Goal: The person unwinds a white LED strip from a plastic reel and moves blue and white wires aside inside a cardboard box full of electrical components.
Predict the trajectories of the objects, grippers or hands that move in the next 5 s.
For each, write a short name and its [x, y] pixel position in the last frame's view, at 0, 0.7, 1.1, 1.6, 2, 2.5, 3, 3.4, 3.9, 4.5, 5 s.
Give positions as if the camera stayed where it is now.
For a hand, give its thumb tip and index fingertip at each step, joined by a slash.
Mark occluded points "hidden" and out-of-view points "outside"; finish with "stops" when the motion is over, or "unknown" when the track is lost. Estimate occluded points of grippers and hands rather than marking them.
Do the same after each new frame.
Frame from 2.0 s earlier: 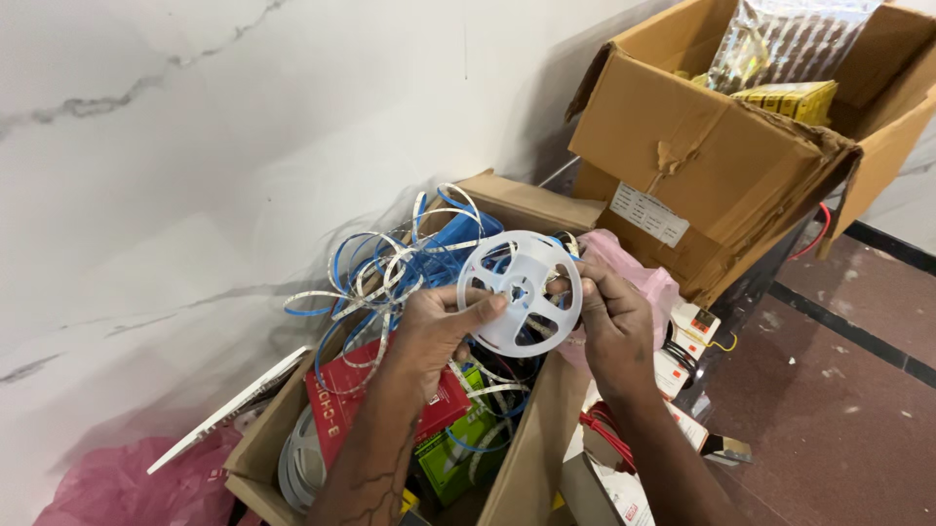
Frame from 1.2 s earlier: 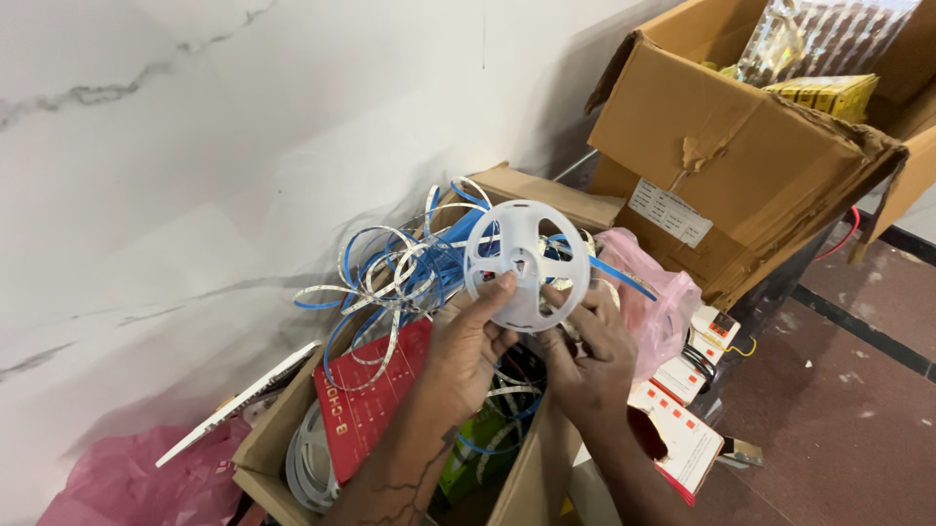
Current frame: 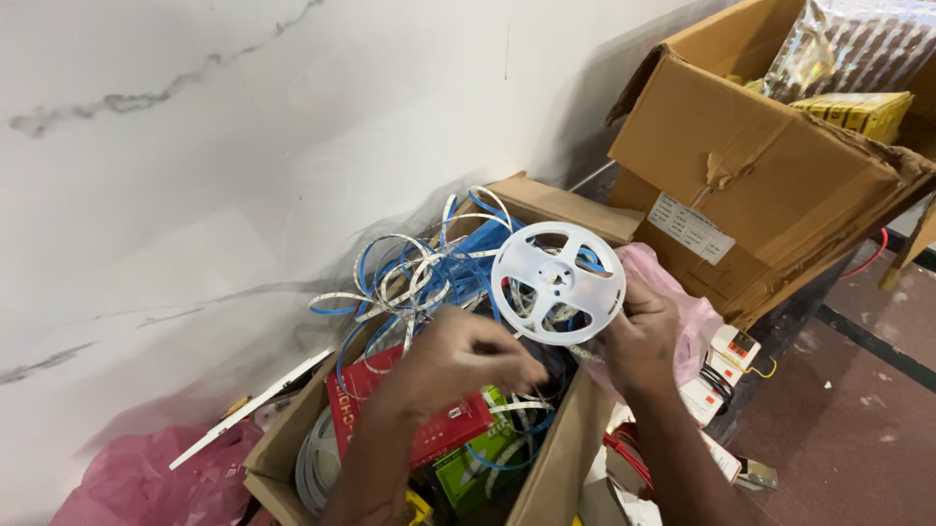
white plastic reel: [557, 282] [535, 295] [538, 278] [527, 285] [506, 303] [499, 298] [509, 301] [508, 367] [497, 332] [502, 338] [488, 313]
white LED strip with blue backing: [585, 278] [576, 268] [574, 267] [570, 266] [557, 271] [547, 265] [553, 270] [541, 277] [539, 271] stops
left hand: [526, 370]/[528, 371] [506, 314]/[488, 256] [498, 318]/[507, 273] [491, 328]/[507, 300] [506, 333]/[489, 318] [497, 323]/[487, 313] [485, 339]/[485, 318] [501, 374]/[507, 368] [490, 331]/[497, 333] [494, 335]/[503, 338] [478, 320]/[493, 317]
right hand: [595, 286]/[582, 280] [569, 298]/[554, 290] [575, 286]/[561, 279] [559, 291]/[547, 287] [540, 314]/[529, 303] [534, 339]/[525, 312] [545, 324]/[544, 309] [541, 353]/[532, 349] [525, 344]/[525, 328] [529, 347]/[532, 337] [509, 328]/[505, 299]

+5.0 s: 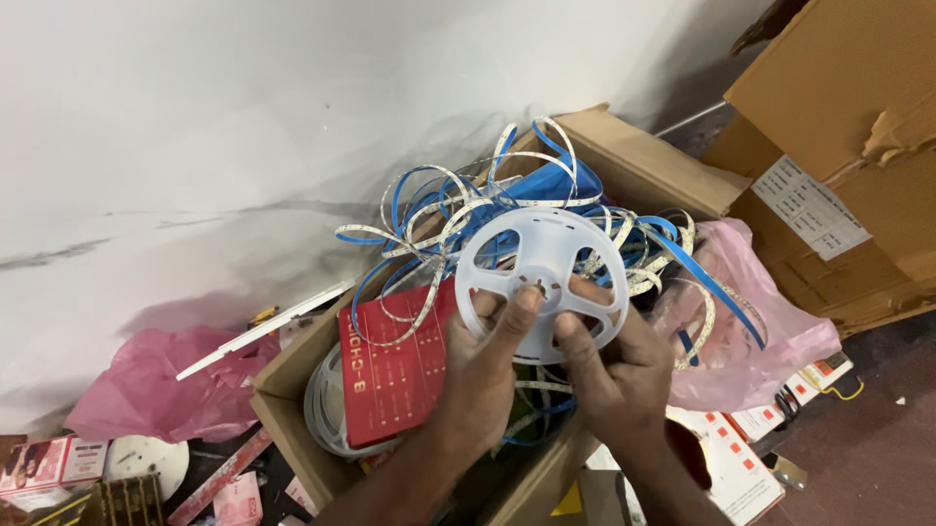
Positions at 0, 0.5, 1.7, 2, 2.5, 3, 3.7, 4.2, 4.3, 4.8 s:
white plastic reel: [541, 286] [549, 330] [527, 282] [542, 290] [540, 289] [547, 286] [569, 272] [560, 269] [558, 267] [537, 256]
white LED strip with blue backing: [622, 245] [608, 240] [614, 239] [619, 238] [617, 237] [624, 234] [646, 240] [652, 238] [649, 238] [636, 252]
left hand: [526, 297]/[546, 292] [537, 323]/[542, 319] [513, 280]/[525, 272] [526, 289]/[537, 284] [527, 287]/[541, 285] [535, 292]/[547, 287] [553, 311]/[575, 308] [549, 307]/[567, 300] [550, 307]/[570, 299] [549, 297]/[565, 281]
right hand: [564, 313]/[567, 272] [577, 310]/[556, 307] [584, 317]/[568, 284] [593, 311]/[599, 293] [576, 316]/[580, 293] [579, 313]/[596, 294] [600, 298]/[610, 287] [583, 303]/[590, 281] [583, 293]/[589, 278] [572, 294]/[570, 268]

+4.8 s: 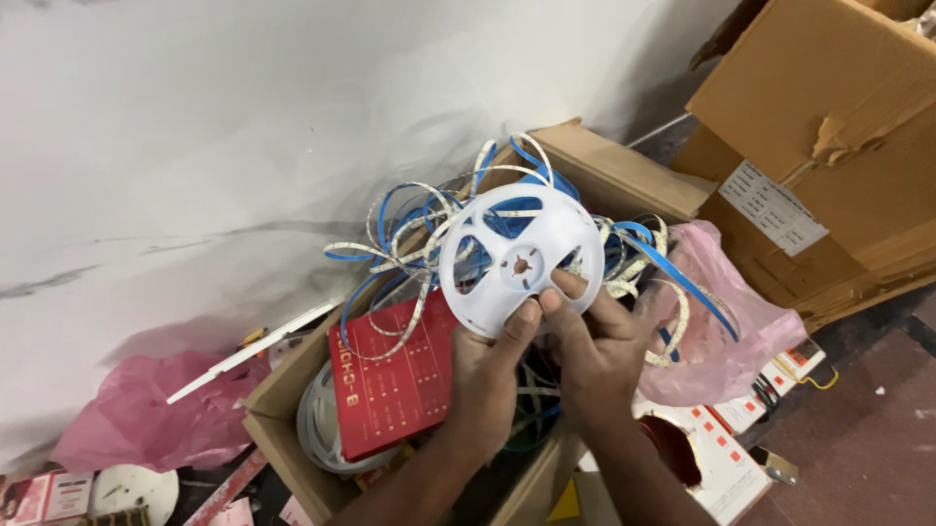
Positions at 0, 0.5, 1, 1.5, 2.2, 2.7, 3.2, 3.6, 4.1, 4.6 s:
white plastic reel: [521, 264] [539, 341] [539, 316] [527, 299] [521, 293] [555, 286] [548, 283] [537, 281] [509, 282] [512, 279]
white LED strip with blue backing: [614, 257] [602, 241] [596, 232] [598, 238] [598, 244] [609, 240] [607, 241] [610, 250] [607, 259] [606, 259]
left hand: [533, 304]/[548, 287] [530, 325]/[533, 315] [531, 304]/[535, 297] [516, 290]/[521, 287] [505, 285]/[514, 278] [525, 305]/[494, 228] [565, 364]/[519, 235] [527, 365]/[529, 240] [531, 328]/[491, 237] [523, 329]/[517, 293]
right hand: [556, 300]/[553, 275] [562, 312]/[551, 319] [552, 283]/[550, 276] [615, 330]/[585, 253] [589, 319]/[587, 277] [597, 305]/[593, 285] [584, 302]/[575, 292] [569, 310]/[559, 310] [540, 316]/[525, 288] [543, 318]/[524, 287]

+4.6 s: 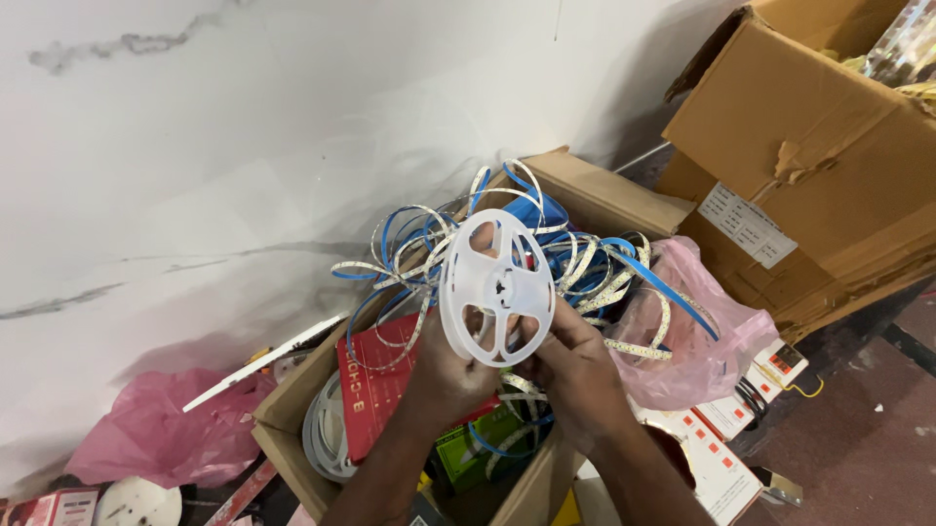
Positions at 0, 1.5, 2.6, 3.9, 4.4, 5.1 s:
white plastic reel: [497, 288] [502, 260] [499, 256] [519, 251] [469, 283] [475, 284]
white LED strip with blue backing: [579, 267] [587, 268] [570, 274] [524, 301] [522, 289] [520, 265]
left hand: [507, 331]/[501, 299] [470, 325]/[465, 262] [489, 296]/[504, 298] [453, 277]/[440, 280] [456, 285]/[465, 269] [457, 282]/[475, 261]
right hand: [526, 322]/[509, 297] [556, 297]/[552, 290] [540, 305]/[537, 300] [561, 301]/[555, 299] [550, 250]/[556, 240] [482, 331]/[483, 296]

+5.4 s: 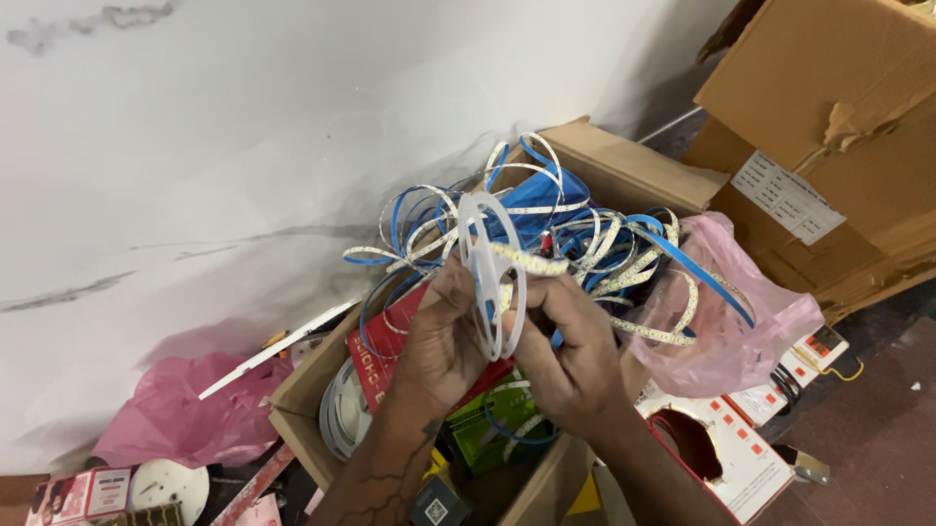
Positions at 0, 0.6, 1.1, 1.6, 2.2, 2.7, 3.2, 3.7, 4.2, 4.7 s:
white plastic reel: [493, 275] [474, 284] [463, 284] [469, 281] [491, 289] [492, 281] [491, 282] [479, 281] [495, 271] [504, 267]
white LED strip with blue backing: [538, 264] [516, 294] [509, 295] [519, 292] [539, 319] [545, 297] [544, 309] [531, 309] [561, 287] [579, 262]
left hand: [455, 277]/[488, 242] [457, 279]/[473, 246] [444, 275]/[458, 246] [457, 283]/[463, 247] [478, 288]/[495, 253] [470, 278]/[486, 238] [466, 278]/[478, 243] [458, 279]/[472, 249] [471, 272]/[473, 230] [477, 265]/[474, 232]
right hand: [512, 318]/[512, 314] [502, 341]/[499, 325] [497, 330]/[488, 347] [501, 317]/[495, 319] [497, 325]/[498, 312] [512, 303]/[504, 305] [506, 312]/[500, 301] [504, 314]/[495, 302] [516, 303]/[514, 292] [531, 346]/[524, 294]

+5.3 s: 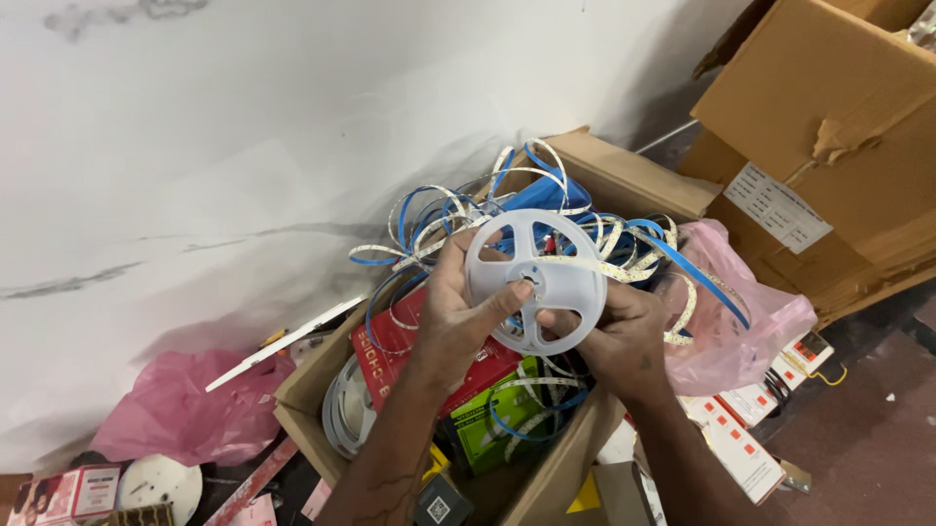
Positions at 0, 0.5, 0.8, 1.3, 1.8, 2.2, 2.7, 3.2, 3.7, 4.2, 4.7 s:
white plastic reel: [534, 281] [530, 282] [529, 277] [522, 286] [511, 286] [468, 255] [464, 257] [467, 249] [495, 240] [507, 269] [511, 264]
white LED strip with blue backing: [600, 267] [596, 267] [594, 253] [598, 259] [609, 260] [552, 288] [559, 272] [568, 273] [586, 271] [600, 253] [606, 262]
left hand: [526, 289]/[502, 235] [526, 296]/[498, 253] [521, 289]/[493, 254] [518, 296]/[509, 251] [510, 294]/[495, 244] [468, 262]/[450, 238] [463, 269]/[447, 250] [462, 258]/[471, 250] [499, 282]/[508, 254] [481, 264]/[502, 260] [486, 283]/[513, 265]
right hand: [547, 317]/[548, 291] [546, 317]/[544, 295] [550, 312]/[549, 291] [604, 288]/[638, 252] [660, 256]/[657, 238] [511, 361]/[507, 331] [497, 340]/[512, 321] [484, 345]/[496, 329] [530, 299]/[526, 293] [585, 283]/[575, 276] [555, 295]/[546, 290]

